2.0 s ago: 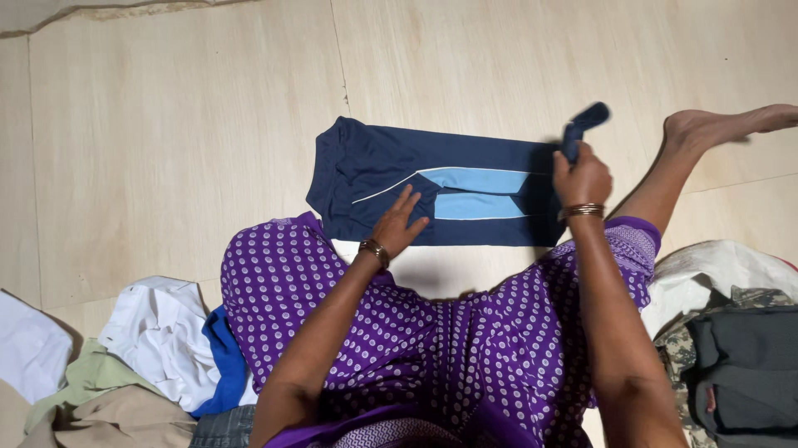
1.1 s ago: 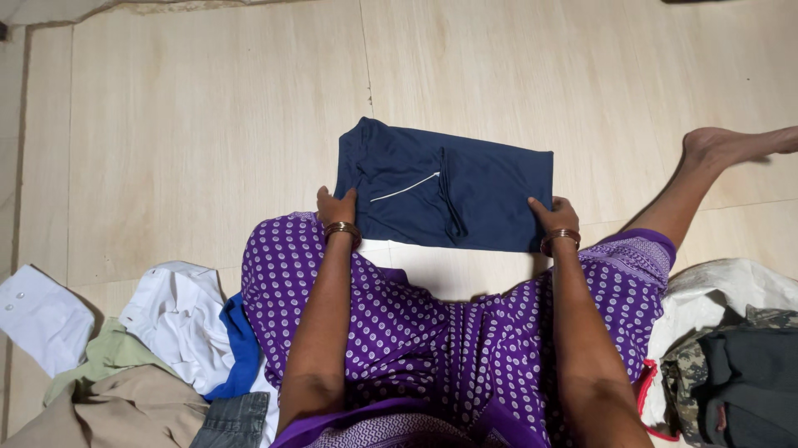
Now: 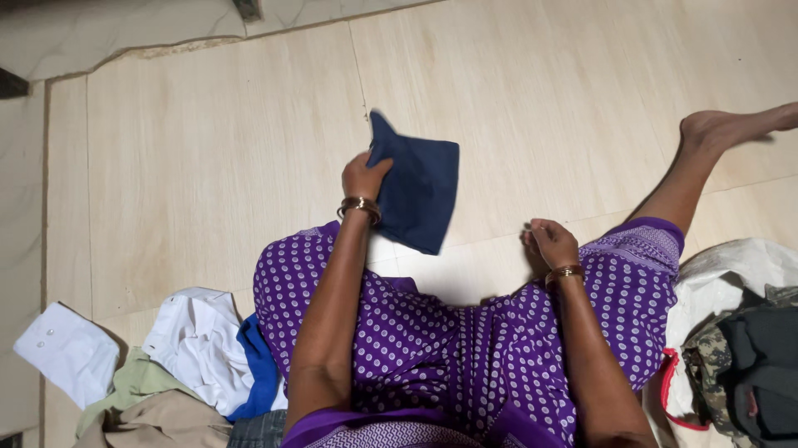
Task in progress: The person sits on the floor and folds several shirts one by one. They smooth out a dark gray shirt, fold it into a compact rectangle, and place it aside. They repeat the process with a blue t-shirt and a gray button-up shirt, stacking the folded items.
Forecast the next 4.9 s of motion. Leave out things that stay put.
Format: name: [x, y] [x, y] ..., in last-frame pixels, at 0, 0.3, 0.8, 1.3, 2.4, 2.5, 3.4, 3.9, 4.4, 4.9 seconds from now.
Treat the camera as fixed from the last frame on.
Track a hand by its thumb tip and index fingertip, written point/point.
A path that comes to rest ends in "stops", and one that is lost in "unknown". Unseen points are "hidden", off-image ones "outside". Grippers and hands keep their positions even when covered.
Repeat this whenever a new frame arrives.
navy blue t-shirt with light blue and white trim: [414, 187] [454, 125] [455, 192] [456, 184] [466, 210] [463, 214] outside outside outside hidden
left hand: [391, 160]/[381, 156] [463, 172]/[469, 163] [437, 203]/[435, 191] [449, 197]/[444, 172] [419, 209]/[406, 197] [416, 213]/[396, 202] [437, 194]/[437, 192] [426, 203]/[425, 198] [430, 208]/[430, 201] [314, 225]/[305, 212]
right hand: [533, 225]/[533, 226] [551, 234]/[548, 233] [516, 211]/[516, 204] [452, 192]/[453, 168] [518, 214]/[532, 208] [499, 217]/[521, 209] outside outside [717, 264]/[760, 263] [535, 216]/[547, 205]

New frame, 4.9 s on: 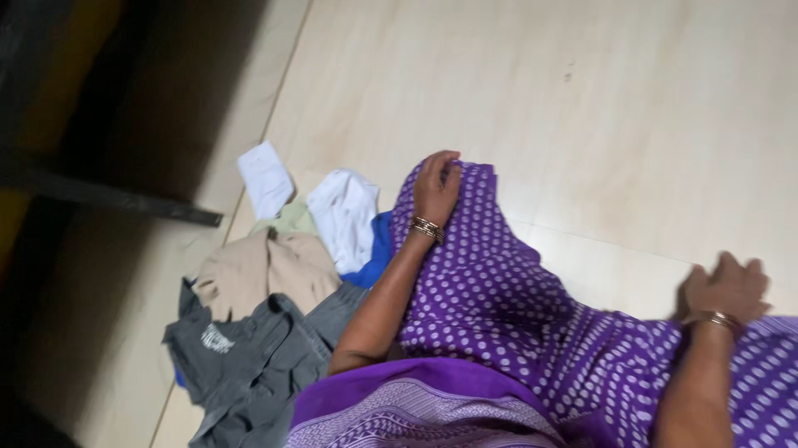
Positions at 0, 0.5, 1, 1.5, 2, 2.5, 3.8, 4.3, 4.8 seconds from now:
gray button-up shirt with white prints: [256, 367] [256, 367] [258, 385] [273, 332] [511, 214] [533, 216] [704, 219] outside [708, 176]
left hand: [452, 171]/[449, 157] [264, 271]/[214, 271] [198, 300]/[188, 308] [138, 202]/[164, 226] [679, 362]/[703, 344] [446, 247]/[442, 214] outside unknown
right hand: [696, 269]/[721, 263] [697, 273]/[718, 260] [685, 271]/[705, 261] [683, 284]/[703, 271] [724, 296]/[744, 289] [653, 287]/[664, 279] [775, 237]/outside unknown

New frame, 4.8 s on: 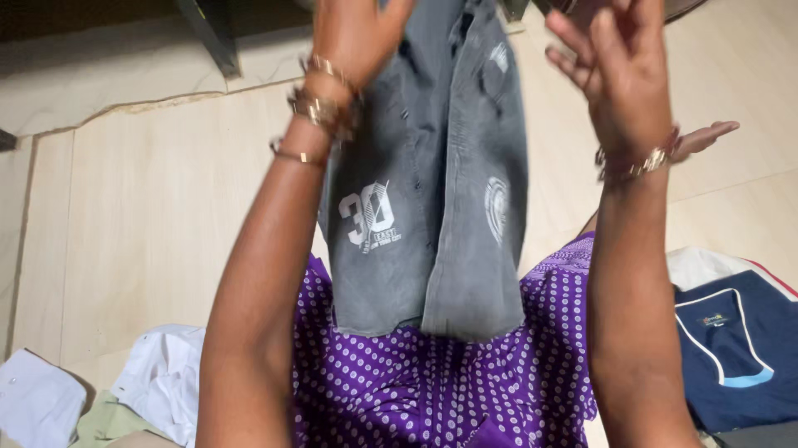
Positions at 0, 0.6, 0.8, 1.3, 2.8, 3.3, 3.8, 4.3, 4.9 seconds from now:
gray button-up shirt with white prints: [437, 167] [422, 173] [423, 176] [429, 191] [428, 195] [431, 199] stops
right hand: [588, 36]/[582, 20] [440, 258]/[444, 237] [444, 244]/[446, 234] [462, 282]/[461, 282] [446, 272]/[446, 272] [434, 272]/[441, 279] [439, 274]/[443, 274] [439, 275]/[444, 272] [441, 273]/[437, 273]

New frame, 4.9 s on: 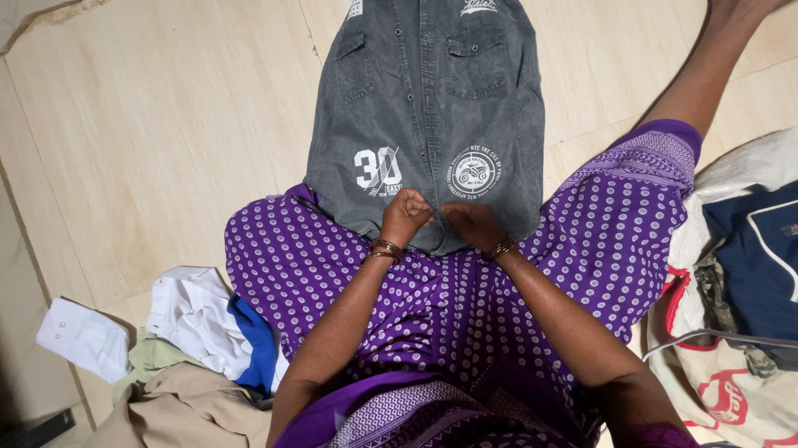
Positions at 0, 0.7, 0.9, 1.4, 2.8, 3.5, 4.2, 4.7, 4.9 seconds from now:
left hand: [430, 210]/[422, 202] [433, 210]/[426, 201] [433, 211]/[423, 204] [426, 210]/[419, 206] [436, 220]/[428, 205] [435, 174]/[428, 170] [440, 185]/[439, 185] stops
right hand: [448, 212]/[443, 209] [440, 210]/[444, 211] [438, 214]/[442, 211] [435, 218]/[438, 213] [438, 192]/[444, 187] [453, 179]/[459, 173] [455, 184]/[455, 183] stops

